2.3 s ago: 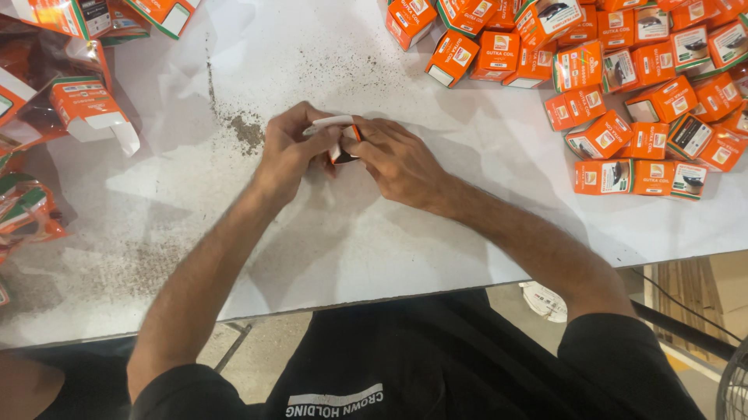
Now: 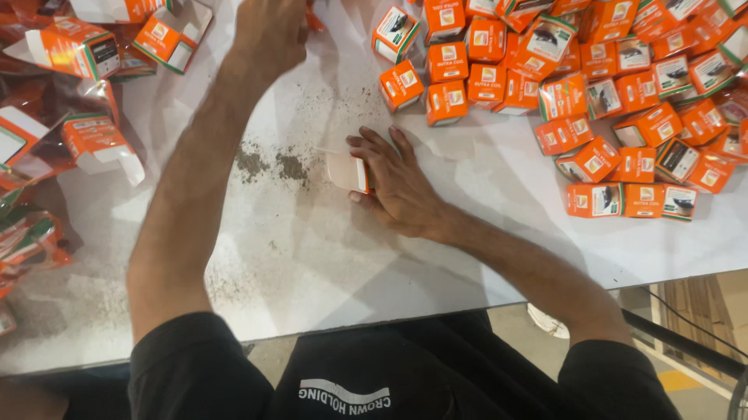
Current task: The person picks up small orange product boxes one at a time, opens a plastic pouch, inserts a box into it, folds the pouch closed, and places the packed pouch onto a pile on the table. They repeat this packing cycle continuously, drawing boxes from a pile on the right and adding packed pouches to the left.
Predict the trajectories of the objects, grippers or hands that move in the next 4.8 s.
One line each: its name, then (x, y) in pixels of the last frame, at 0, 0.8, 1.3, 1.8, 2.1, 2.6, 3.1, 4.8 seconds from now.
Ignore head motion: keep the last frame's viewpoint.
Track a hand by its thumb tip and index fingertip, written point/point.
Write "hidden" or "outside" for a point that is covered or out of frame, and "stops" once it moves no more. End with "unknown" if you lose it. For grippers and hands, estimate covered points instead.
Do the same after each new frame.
small orange product box: (353, 173) (365, 163) (363, 160) (357, 166) (350, 171) (349, 170) (354, 176) (448, 98)
orange and green plastic pouch: (311, 21) (350, 165) (352, 156) (363, 173) (358, 170) (350, 174) hidden hidden
left hand: (295, 35)/(307, 18) (363, 186)/(352, 157) (352, 163)/(348, 143) (349, 169)/(347, 168) (347, 165)/(337, 148) (333, 163)/(344, 161) (358, 198)/(355, 174) (287, 34)/(291, 1)
right hand: (352, 196)/(356, 150) (366, 187)/(372, 150) (365, 184)/(369, 140) (361, 192)/(365, 150) (363, 195)/(368, 143) (363, 193)/(355, 168) (372, 188)/(381, 162) (356, 177)/(366, 132)

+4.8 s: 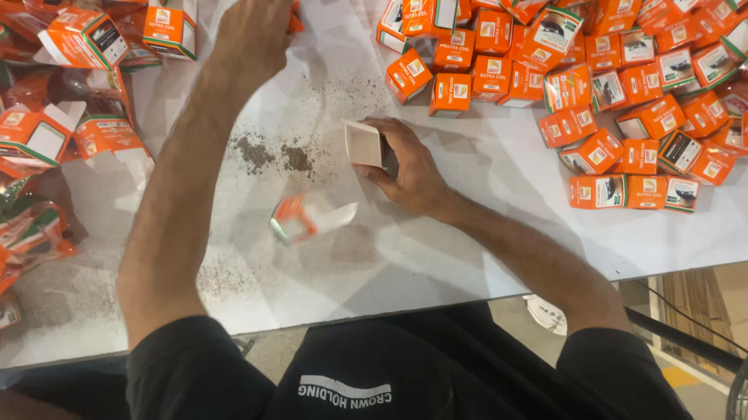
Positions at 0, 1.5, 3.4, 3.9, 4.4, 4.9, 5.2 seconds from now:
small orange product box: (367, 148) (353, 142) hidden hidden hidden hidden hidden
orange and green plastic pouch: (293, 18) (348, 141) hidden hidden hidden hidden hidden
small orange product box: hidden hidden (246, 13) (431, 64) (384, 110) (380, 123) (374, 146)
orange and green plastic pouch: hidden hidden hidden hidden outside (336, 72) (329, 169)
left hand: (290, 28)/outside (350, 145)/(354, 137) unknown
right hand: (359, 171)/(368, 126) (366, 169)/(363, 141) (420, 118)/(438, 75) (428, 92)/(417, 77) (384, 138)/(399, 95) (379, 152)/(388, 109) (373, 171)/(380, 130)

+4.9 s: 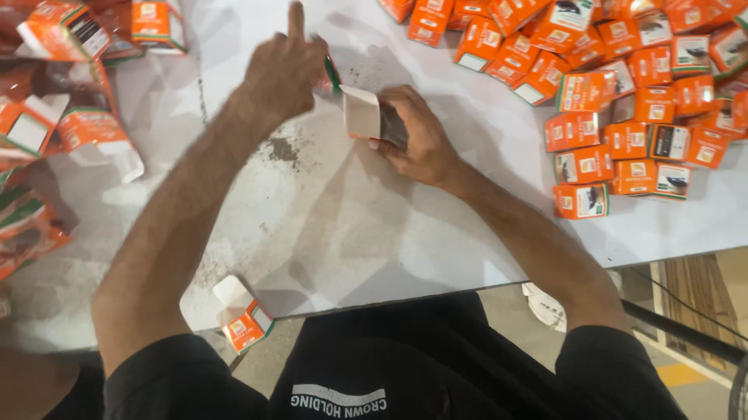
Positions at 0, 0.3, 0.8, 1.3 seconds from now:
small orange product box: (368, 117) (363, 140) stops
orange and green plastic pouch: (326, 68) (318, 163) (225, 111) (355, 148)
left hand: (304, 78)/(310, 57) (318, 204)/(312, 170) (257, 134)/(228, 115) (361, 158)/(359, 139)
right hand: (369, 146)/(377, 103) (364, 165)/(369, 124) (368, 164)/(375, 121) (371, 167)/(365, 122)

